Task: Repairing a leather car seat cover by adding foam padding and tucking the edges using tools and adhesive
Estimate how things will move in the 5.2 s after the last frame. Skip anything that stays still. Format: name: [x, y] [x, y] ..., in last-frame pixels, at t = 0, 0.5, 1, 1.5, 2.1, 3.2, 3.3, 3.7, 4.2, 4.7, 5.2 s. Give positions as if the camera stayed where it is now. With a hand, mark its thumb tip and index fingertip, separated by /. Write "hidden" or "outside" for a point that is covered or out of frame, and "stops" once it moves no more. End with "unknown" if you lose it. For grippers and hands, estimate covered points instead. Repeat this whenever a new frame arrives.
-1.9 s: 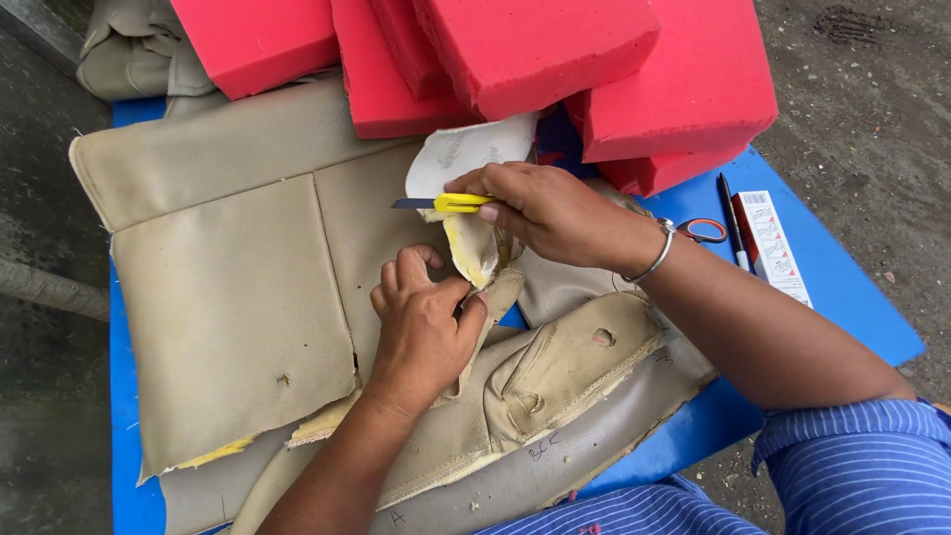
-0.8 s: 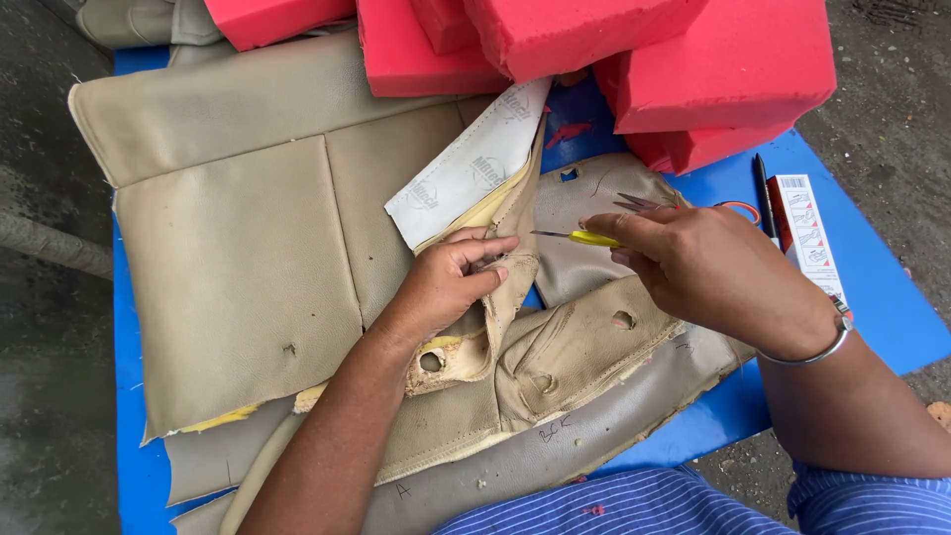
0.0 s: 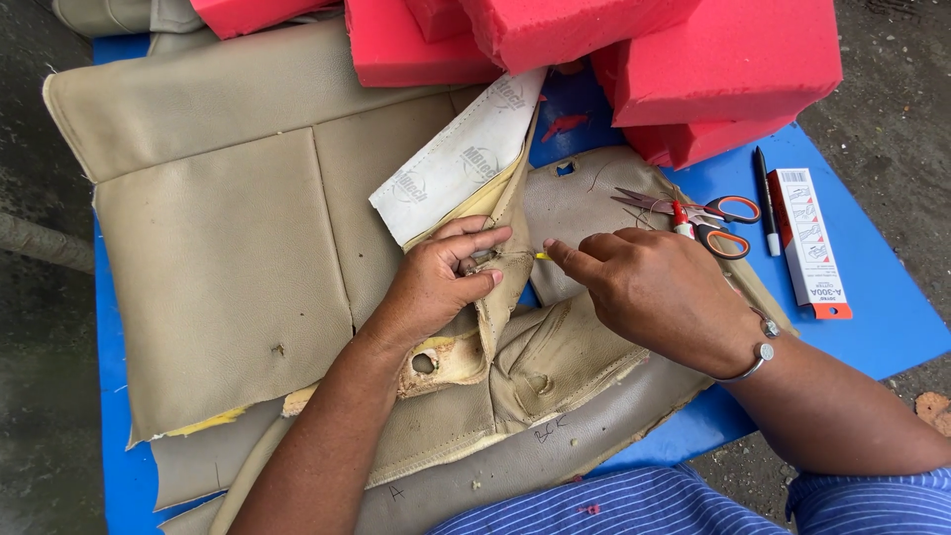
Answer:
yellow utility knife: [547, 256] [559, 251] [551, 245] [534, 245] [538, 255] [540, 247] [535, 252] [528, 252] [554, 253] [535, 252] [543, 257]
right hand: [607, 271]/[552, 242] [615, 270]/[563, 238] [624, 300]/[554, 230] [622, 270]/[535, 237] [603, 271]/[526, 245] [617, 278]/[552, 260] [608, 279]/[546, 263] [588, 278]/[533, 267] [598, 283]/[545, 267] [603, 274]/[547, 260] [588, 286]/[537, 271]

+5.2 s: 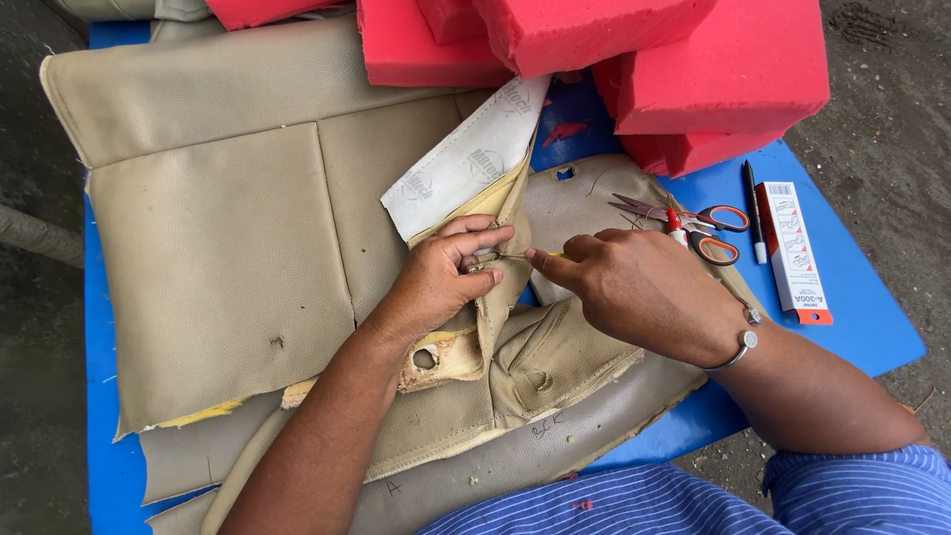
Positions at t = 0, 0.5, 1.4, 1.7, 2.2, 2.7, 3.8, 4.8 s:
yellow utility knife: [550, 254] [546, 248] [542, 249] [535, 253] [541, 259] [553, 256] [553, 255] [529, 258]
right hand: [593, 283]/[543, 267] [629, 267]/[551, 239] [624, 270]/[546, 241] [603, 280]/[531, 247] [597, 288]/[545, 273] [625, 284]/[567, 268] [616, 280]/[567, 261] [590, 287]/[539, 256]

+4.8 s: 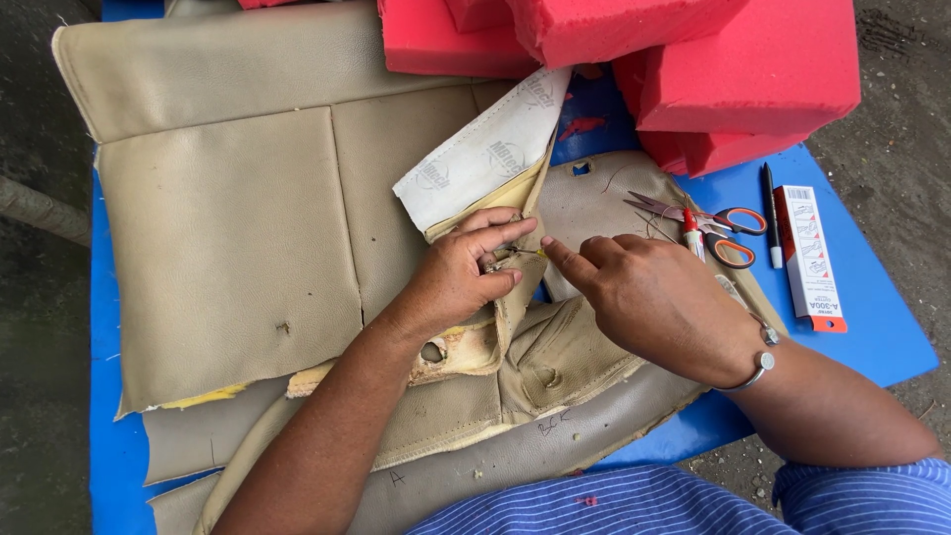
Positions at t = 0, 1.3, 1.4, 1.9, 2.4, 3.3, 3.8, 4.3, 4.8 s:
yellow utility knife: [545, 254] [573, 255] [568, 257] [554, 259] [565, 258] [552, 264] [567, 259] [548, 264] [632, 221]
left hand: [517, 277]/[537, 219] [525, 277]/[534, 233] [524, 275]/[534, 233] [521, 275]/[532, 231] [516, 273]/[529, 227] [518, 276]/[531, 233] [511, 275]/[528, 230] [514, 277]/[529, 234] [554, 291]/[569, 265]
right hand: [606, 285]/[556, 252] [639, 295]/[576, 241] [640, 284]/[572, 246] [618, 281]/[554, 253] [637, 288]/[571, 250] [590, 288]/[546, 260] [645, 277]/[570, 252] [589, 282]/[545, 261] [690, 235]/[631, 216]

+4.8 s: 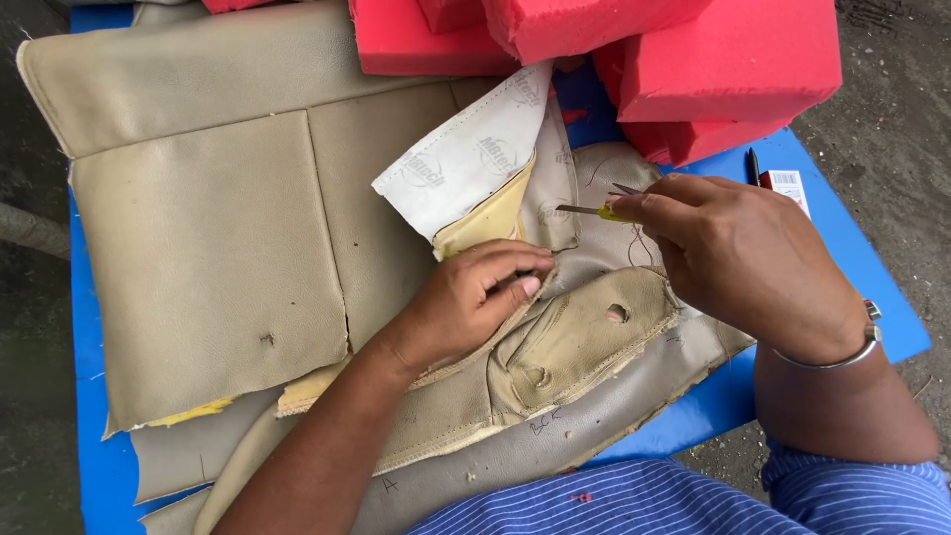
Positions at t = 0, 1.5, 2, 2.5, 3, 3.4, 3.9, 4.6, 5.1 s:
yellow utility knife: [612, 213] [711, 263] stops
large beige leather seat cover panel: [324, 190] [326, 206] [323, 223] [319, 221] [321, 216] [320, 221] [318, 221] [303, 229] [307, 228]
left hand: [536, 287]/[551, 260] [420, 301]/[413, 301] [422, 336]/[420, 336] [425, 376]/[419, 353] [418, 336]/[406, 348] [338, 356]/[333, 338] [352, 357]/[341, 353] [351, 376]/[337, 358] [295, 388]/[292, 374]
right hand: [671, 224]/[611, 207] [463, 384]/[445, 378] [460, 394]/[447, 375] [459, 388]/[446, 357] [462, 342]/[438, 324] [443, 338]/[428, 321] [405, 388]/[387, 345] [369, 404]/[362, 371] [356, 400]/[329, 357]

